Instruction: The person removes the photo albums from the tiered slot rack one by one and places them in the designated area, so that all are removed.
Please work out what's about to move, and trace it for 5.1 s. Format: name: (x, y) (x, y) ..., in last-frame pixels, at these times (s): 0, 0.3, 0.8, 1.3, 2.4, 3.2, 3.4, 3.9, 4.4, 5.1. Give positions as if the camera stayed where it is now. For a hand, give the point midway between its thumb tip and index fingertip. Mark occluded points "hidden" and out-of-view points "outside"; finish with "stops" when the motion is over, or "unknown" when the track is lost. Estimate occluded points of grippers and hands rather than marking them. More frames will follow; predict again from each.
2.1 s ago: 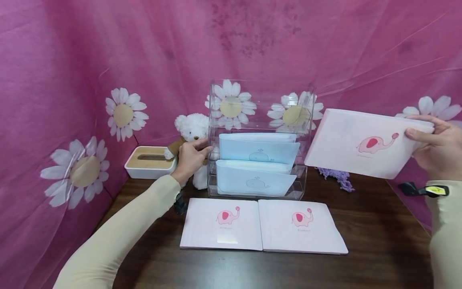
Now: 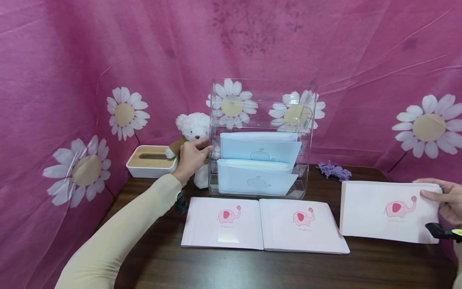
pink elephant photo album: (390, 211) (386, 217) (388, 227) (380, 224) (373, 224) (363, 228) stops
right hand: (426, 188) (423, 194) (417, 201) (396, 203) (392, 203) (399, 178) (405, 170) (406, 140) (376, 121) (328, 122)

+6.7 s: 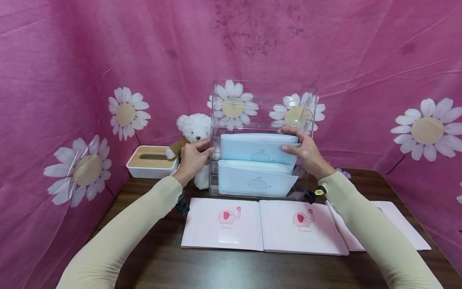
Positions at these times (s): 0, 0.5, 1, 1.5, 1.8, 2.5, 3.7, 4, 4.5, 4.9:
blue whale photo album: (260, 151) (257, 150) (257, 148) (257, 148) (256, 148) (256, 147) (266, 128) (268, 124) (269, 129) (269, 139)
right hand: (286, 138) (284, 137) (283, 137) (283, 137) (284, 137) (283, 136) (302, 111) (306, 107) (311, 112) (311, 122)

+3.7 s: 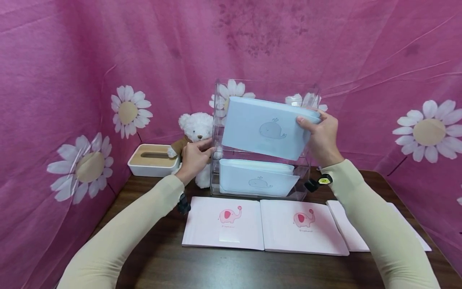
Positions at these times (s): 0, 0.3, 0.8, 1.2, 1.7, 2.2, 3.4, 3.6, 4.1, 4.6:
blue whale photo album: (268, 128) (271, 124) (272, 129) (272, 139) (266, 155) (262, 171) (251, 218) (249, 226) (247, 238) (245, 249)
right hand: (304, 111) (309, 107) (313, 112) (314, 123) (308, 137) (302, 154) (285, 197) (282, 203) (278, 214) (275, 223)

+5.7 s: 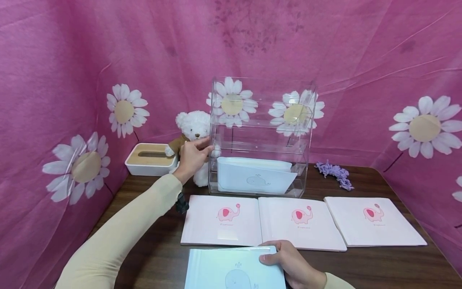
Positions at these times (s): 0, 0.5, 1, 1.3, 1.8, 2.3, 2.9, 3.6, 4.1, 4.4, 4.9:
right hand: (259, 258) (260, 253) (259, 254) (259, 254) (257, 250) (260, 243) (270, 215) (280, 177) (286, 160) stops

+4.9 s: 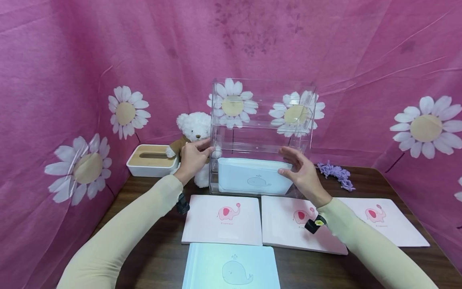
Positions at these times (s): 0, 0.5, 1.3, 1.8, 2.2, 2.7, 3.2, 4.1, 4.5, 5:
blue whale photo album: (256, 177) (254, 176) (252, 175) (251, 175) (251, 174) (250, 174) (251, 174) (257, 168) (261, 164) (267, 162)
right hand: (286, 159) (280, 162) (275, 163) (273, 165) (272, 165) (273, 164) (274, 162) (281, 156) (288, 152) (297, 149)

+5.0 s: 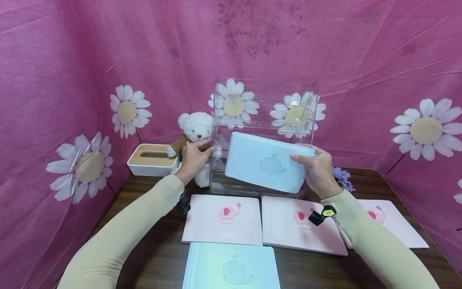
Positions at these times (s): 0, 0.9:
blue whale photo album: (268, 162) (289, 159)
right hand: (298, 149) (325, 147)

